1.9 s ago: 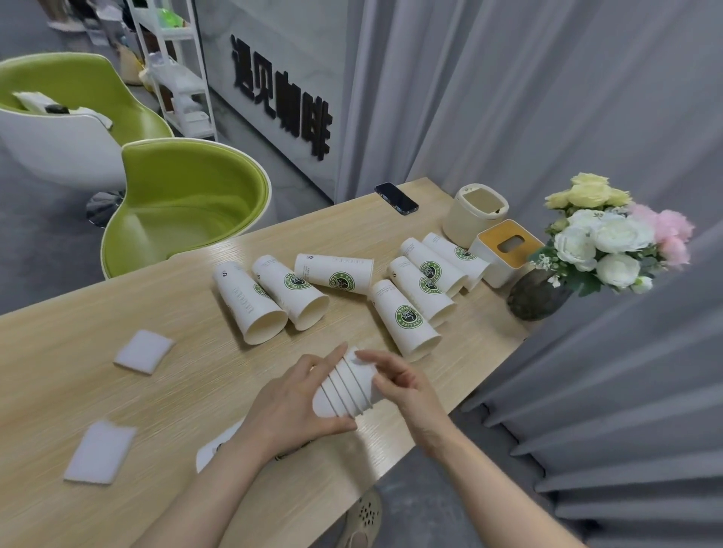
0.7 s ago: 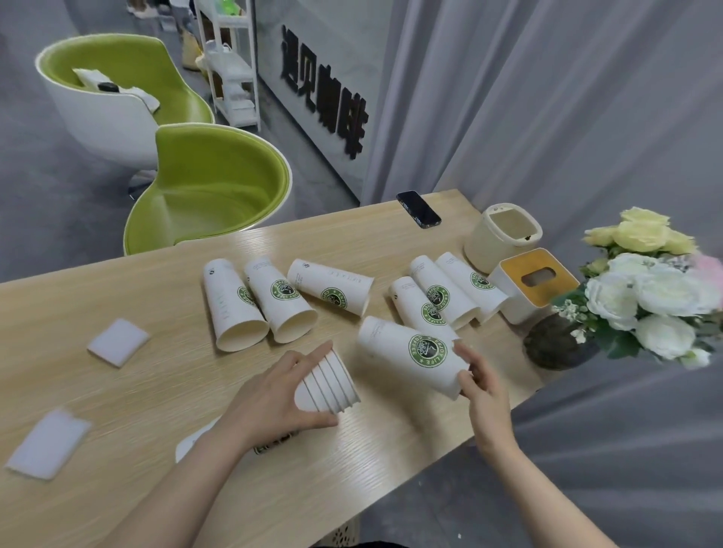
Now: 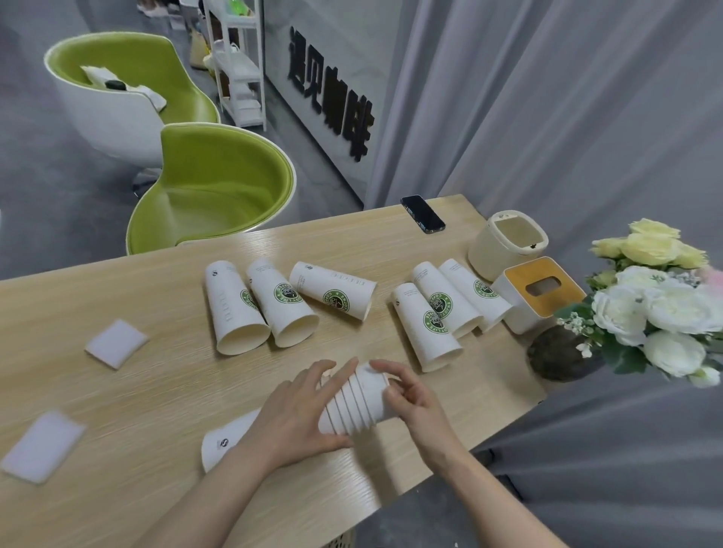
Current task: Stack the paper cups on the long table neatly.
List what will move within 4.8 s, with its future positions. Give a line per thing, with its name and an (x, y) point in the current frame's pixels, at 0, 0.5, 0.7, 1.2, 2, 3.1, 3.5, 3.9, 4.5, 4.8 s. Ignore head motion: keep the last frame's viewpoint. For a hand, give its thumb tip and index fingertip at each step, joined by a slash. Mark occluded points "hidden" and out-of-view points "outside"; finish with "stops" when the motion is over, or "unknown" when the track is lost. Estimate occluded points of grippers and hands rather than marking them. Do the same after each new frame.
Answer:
stack of white paper cups: (296, 421) (306, 400) (305, 398) (317, 390) (336, 390) (331, 385) (308, 386) (308, 384) (318, 385) (323, 379)
white paper cup with green logo: (426, 327) (426, 327) (423, 323) (445, 332) (405, 361) hidden hidden hidden hidden hidden
white paper cup with green logo: (445, 299) (445, 299) (445, 299) (445, 299) (445, 299) (445, 299) (438, 304) (447, 328) (404, 352) (393, 348)
left hand: (357, 442)/(353, 352) (366, 406)/(353, 332) (366, 400)/(350, 329) (379, 394)/(363, 324) (393, 402)/(382, 324) (385, 393)/(373, 322) (363, 393)/(352, 319) (363, 394)/(351, 319) (373, 402)/(365, 326) (380, 392)/(365, 313)
right hand: (380, 392)/(370, 368) (439, 356)/(453, 337) (432, 347)/(443, 332) (476, 355)/(476, 332) (406, 361)/(390, 340) (458, 330)/(462, 318) (444, 325)/(450, 311) (478, 340)/(478, 328) (416, 349)/(406, 326) (396, 349)/(383, 326)

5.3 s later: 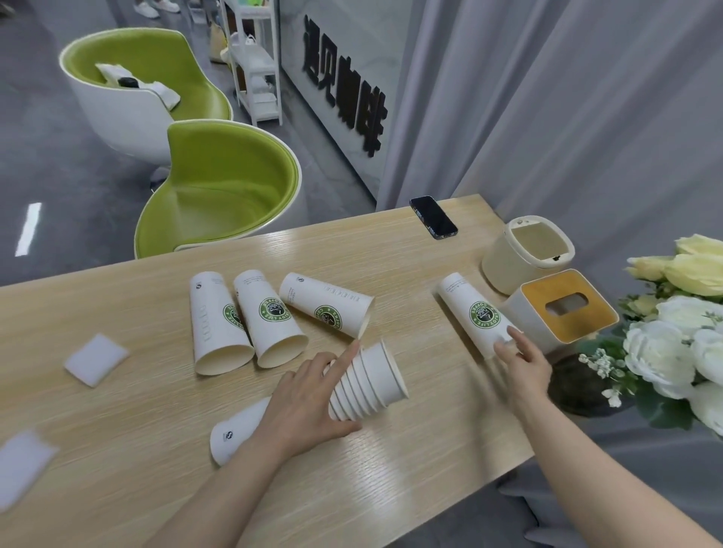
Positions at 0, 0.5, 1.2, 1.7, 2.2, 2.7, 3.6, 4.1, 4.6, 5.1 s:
stack of white paper cups: (311, 407) (311, 408) (269, 432) (238, 447) (224, 453) (193, 459) (170, 476) (125, 496) (118, 492) (133, 474)
white paper cup with green logo: (476, 315) (472, 323) (408, 353) (342, 393) (293, 410) hidden hidden hidden hidden hidden
white paper cup with green logo: (328, 304) (328, 304) (328, 304) (328, 304) (328, 304) (325, 305) (344, 341) (285, 361) (253, 391) (231, 393)
left hand: (364, 427)/(352, 339) (364, 424)/(351, 337) (336, 434)/(316, 347) (312, 448)/(297, 360) (302, 447)/(277, 365) (273, 449)/(240, 368) (254, 454)/(220, 374) (216, 473)/(174, 389) (212, 469)/(172, 388) (209, 463)/(167, 384)
right hand: (494, 346)/(504, 327) (493, 354)/(498, 334) (465, 348)/(455, 326) (388, 377)/(367, 358) (313, 398)/(301, 370) (349, 325)/(348, 303) (388, 331)/(382, 305) (320, 343)/(316, 313) (264, 378)/(252, 353) (305, 329)/(311, 308)

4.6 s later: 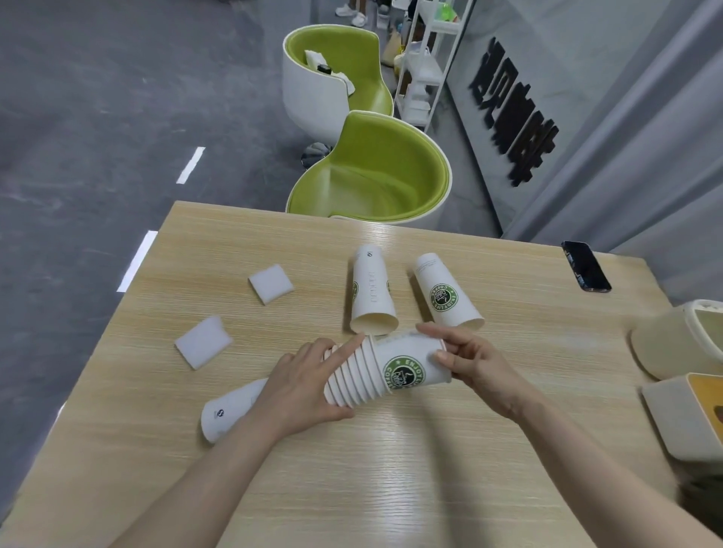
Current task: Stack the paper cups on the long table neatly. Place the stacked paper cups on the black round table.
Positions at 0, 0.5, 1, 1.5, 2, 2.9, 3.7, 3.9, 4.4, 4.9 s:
stack of white paper cups: (297, 392) (310, 384) (307, 379) (308, 379) (297, 384) (212, 380) (157, 377) (147, 416) outside outside
white paper cup with green logo: (411, 360) (390, 353) (385, 343) (388, 344) hidden hidden hidden hidden hidden hidden
white paper cup with green logo: (447, 294) (447, 294) (461, 289) (480, 299) (422, 337) (277, 321) hidden hidden hidden hidden
white paper cup with green logo: (373, 290) (373, 290) (373, 290) (373, 290) (373, 290) (370, 286) (340, 298) (324, 310) (66, 361) hidden
left hand: (358, 409)/(357, 330) (358, 403)/(354, 325) (354, 397)/(349, 321) (358, 398)/(354, 321) (352, 402)/(349, 323) (269, 394)/(260, 315) (221, 386)/(203, 302) (222, 414)/(183, 329) (96, 486)/outside unknown
right hand: (432, 354)/(420, 329) (460, 326)/(470, 310) (475, 324)/(476, 310) (528, 321)/(519, 294) (451, 352)/(435, 324) (357, 317)/(369, 299) (371, 297)/(373, 274) (352, 293)/(345, 268) (9, 436)/(3, 322) outside

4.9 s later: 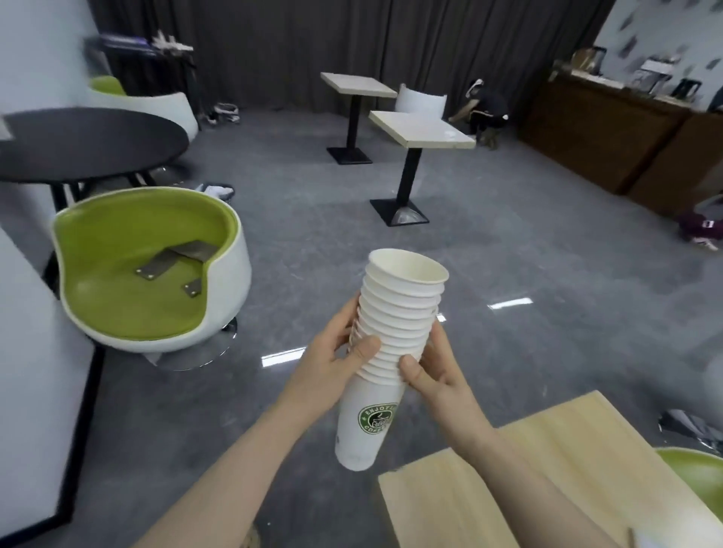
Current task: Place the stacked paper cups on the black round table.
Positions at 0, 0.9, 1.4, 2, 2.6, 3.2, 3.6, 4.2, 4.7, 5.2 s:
stack of white paper cups: (387, 356) (266, 125) (282, 99) (224, 66) (156, 53) (37, 22) outside outside outside outside
left hand: (384, 337)/(373, 289) (258, 97)/(241, 68) (279, 78)/(261, 62) (221, 44)/(203, 31) (156, 31)/(132, 19) (30, 0)/outside outside outside outside outside
right hand: (398, 359)/(409, 304) (266, 111)/(278, 79) (286, 86)/(289, 56) (229, 49)/(227, 29) (160, 35)/(148, 16) outside outside outside outside (2, 20)/outside

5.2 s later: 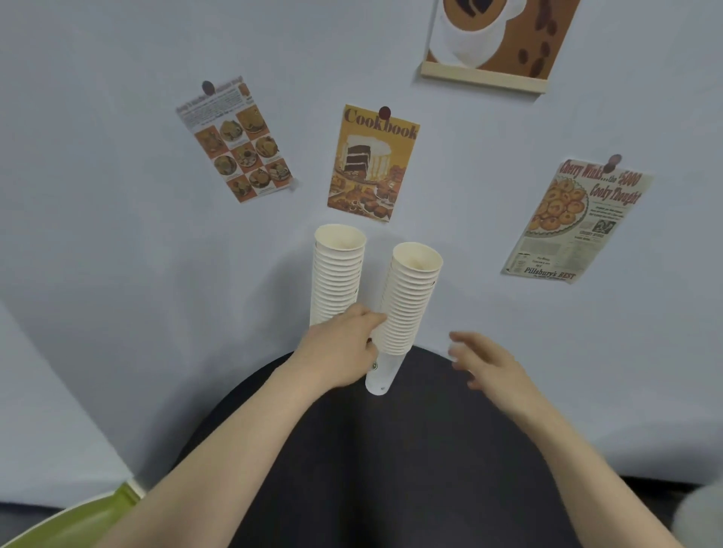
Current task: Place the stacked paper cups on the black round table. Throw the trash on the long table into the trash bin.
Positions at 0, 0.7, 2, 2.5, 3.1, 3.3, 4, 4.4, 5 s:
left hand: (374, 335)/(390, 306) outside unknown

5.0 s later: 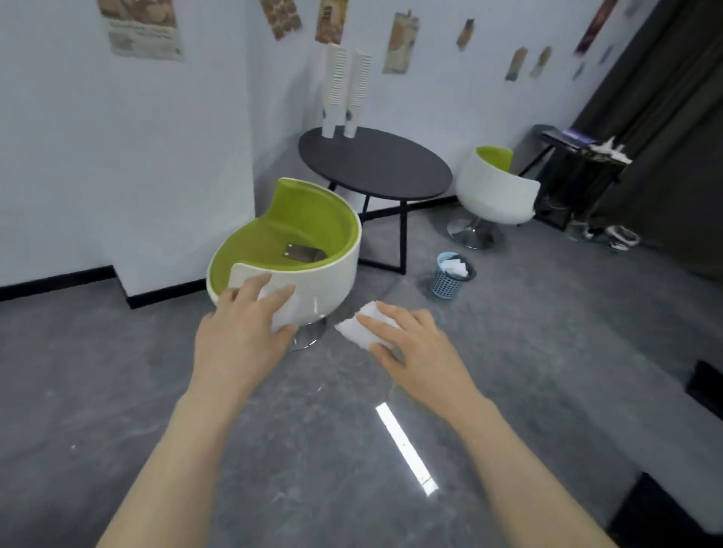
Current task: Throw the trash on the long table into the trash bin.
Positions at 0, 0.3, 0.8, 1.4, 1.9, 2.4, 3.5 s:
small white foam square: (279, 306) (423, 269) (504, 195) (522, 161) (505, 162) (481, 199) (453, 270)
white foam rectangle: (367, 327) (474, 299) (536, 223) (546, 178) (531, 175) (499, 212) (465, 271)
left hand: (294, 314)/(293, 275) (430, 280)/(431, 249) (505, 208)/(512, 190) (525, 169)/(530, 155) (506, 170)/(507, 161) (484, 202)/(483, 195) (456, 272)/(452, 269)
right hand: (373, 343)/(357, 312) (483, 311)/(470, 285) (541, 227)/(533, 216) (549, 179)/(543, 170) (535, 175)/(531, 169) (500, 211)/(501, 208) (465, 270)/(466, 269)

